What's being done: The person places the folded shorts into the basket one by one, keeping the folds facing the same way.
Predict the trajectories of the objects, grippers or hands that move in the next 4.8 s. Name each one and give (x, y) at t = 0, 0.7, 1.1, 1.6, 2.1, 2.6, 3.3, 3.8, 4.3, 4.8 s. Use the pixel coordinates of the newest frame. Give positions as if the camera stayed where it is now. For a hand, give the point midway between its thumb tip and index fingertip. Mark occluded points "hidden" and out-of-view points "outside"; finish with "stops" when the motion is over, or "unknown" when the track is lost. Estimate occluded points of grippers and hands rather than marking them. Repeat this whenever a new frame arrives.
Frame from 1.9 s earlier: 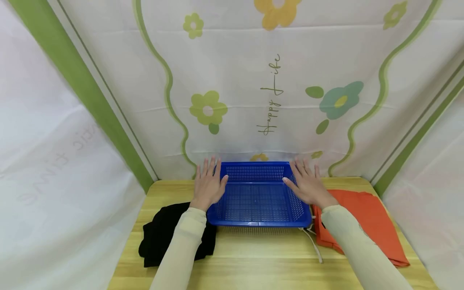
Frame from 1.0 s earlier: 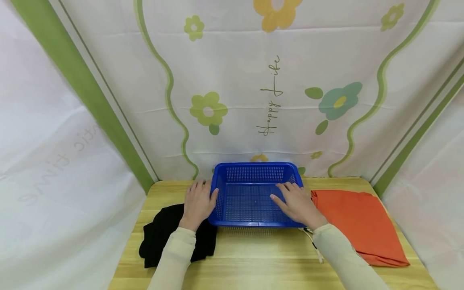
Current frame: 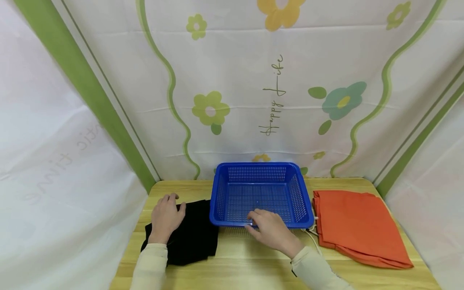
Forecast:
folded black shorts: (183, 234) (183, 234) (183, 232) (186, 235) (189, 240) (190, 247) (192, 252) (187, 252) (184, 249) (185, 237)
left hand: (180, 202) (156, 218) (157, 227) (163, 233) (169, 239) (170, 248) (176, 249) (173, 245) (172, 238) (169, 225)
right hand: (246, 227) (233, 254) (228, 255) (223, 251) (217, 246) (215, 237) (211, 240) (205, 244) (198, 246) (195, 243)

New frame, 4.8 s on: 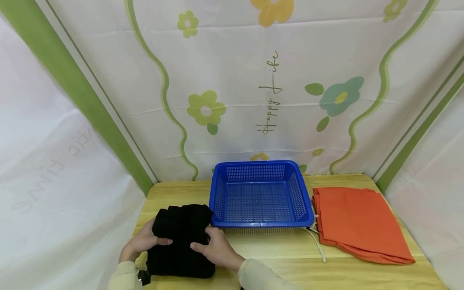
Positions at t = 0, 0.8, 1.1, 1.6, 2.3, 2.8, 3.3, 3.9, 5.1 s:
folded black shorts: (182, 242) (201, 216) (217, 210) (242, 197) (257, 188) (260, 191) (259, 194) stops
left hand: (167, 228) (177, 204) (191, 201) (213, 187) (228, 179) (229, 177) (231, 183) (232, 186) (243, 206)
right hand: (194, 246) (223, 208) (241, 196) (267, 178) (282, 170) (289, 177) (288, 184) (285, 189) (271, 206)

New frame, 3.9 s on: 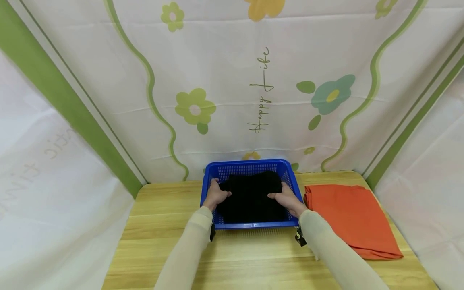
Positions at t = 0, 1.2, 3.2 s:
left hand: (223, 186) (235, 207) (290, 250)
right hand: (277, 189) (263, 206) (373, 213)

